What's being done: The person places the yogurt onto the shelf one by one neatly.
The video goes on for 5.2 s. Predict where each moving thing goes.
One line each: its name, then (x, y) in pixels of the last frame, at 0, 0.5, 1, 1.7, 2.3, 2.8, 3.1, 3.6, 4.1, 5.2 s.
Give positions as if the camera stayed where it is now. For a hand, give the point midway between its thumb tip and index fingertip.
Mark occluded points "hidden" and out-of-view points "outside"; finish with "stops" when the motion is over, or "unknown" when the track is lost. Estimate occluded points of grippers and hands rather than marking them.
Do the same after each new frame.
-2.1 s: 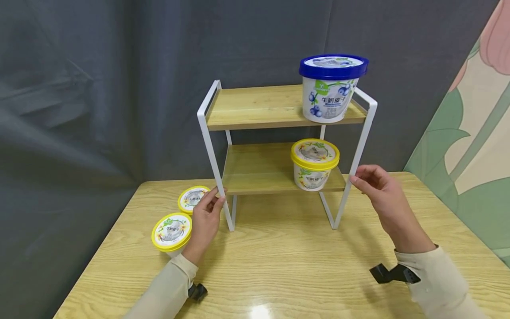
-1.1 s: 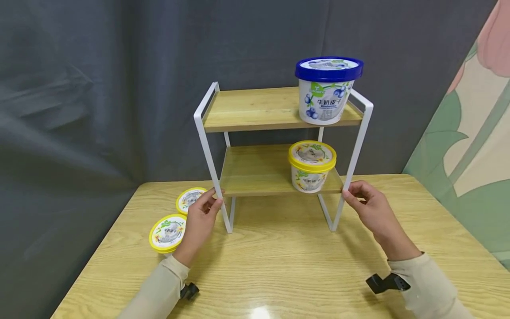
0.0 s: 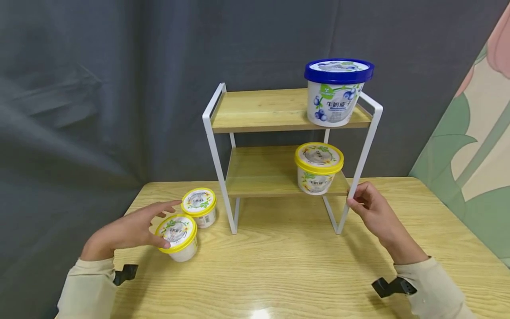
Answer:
yogurt tub with yellow lid: (178, 237) (180, 239) (202, 244) (226, 246) (244, 246) (258, 243) stops
left hand: (182, 224) (184, 234) (206, 241) (229, 244) (247, 242) (261, 239) stops

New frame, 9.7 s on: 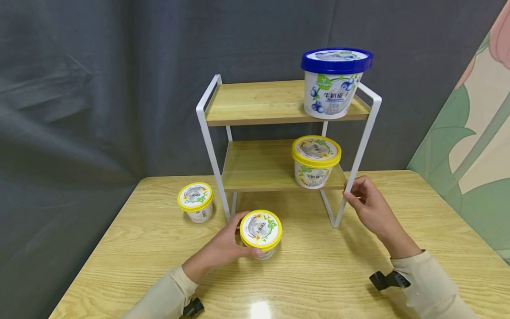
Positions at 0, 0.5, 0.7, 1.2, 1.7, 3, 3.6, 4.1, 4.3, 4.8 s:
yogurt tub with yellow lid: (261, 234) (261, 234) (261, 231) (250, 211) (251, 185) (258, 169) stops
left hand: (262, 231) (263, 231) (262, 228) (250, 211) (249, 184) (252, 162) (249, 162) (255, 166) stops

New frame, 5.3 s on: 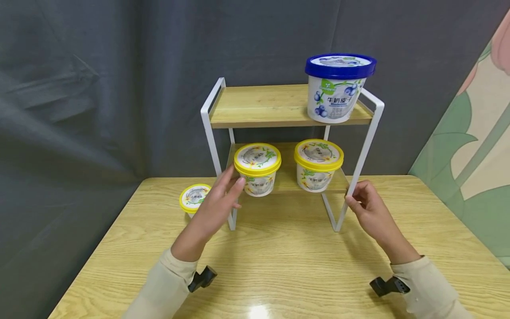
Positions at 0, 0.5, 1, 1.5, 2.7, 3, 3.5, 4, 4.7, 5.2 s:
yogurt tub with yellow lid: (195, 201) (195, 201) (195, 201) (195, 201) (201, 212) (202, 222) (206, 238) (208, 238) (216, 239) (243, 241)
left hand: (247, 168) (231, 173) (211, 170) (207, 182) (208, 202) (210, 221) (215, 234) (204, 227) (210, 239) (237, 240)

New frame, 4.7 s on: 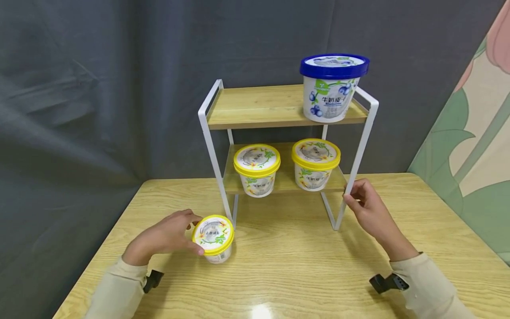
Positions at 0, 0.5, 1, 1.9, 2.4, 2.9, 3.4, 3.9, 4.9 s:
yogurt tub with yellow lid: (214, 238) (241, 240) (252, 238) (255, 238) (255, 237) (256, 237) (259, 237) stops
left hand: (211, 239) (237, 240) (248, 238) (261, 236) (260, 233) (259, 231) (259, 227) (268, 228) (265, 232)

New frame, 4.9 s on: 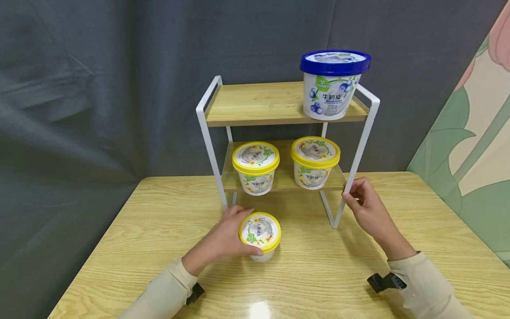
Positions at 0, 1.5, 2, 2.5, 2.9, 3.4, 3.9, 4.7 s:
left hand: (263, 231) (264, 228) (266, 232) (260, 228) (258, 225) (257, 224) (263, 220) (261, 225)

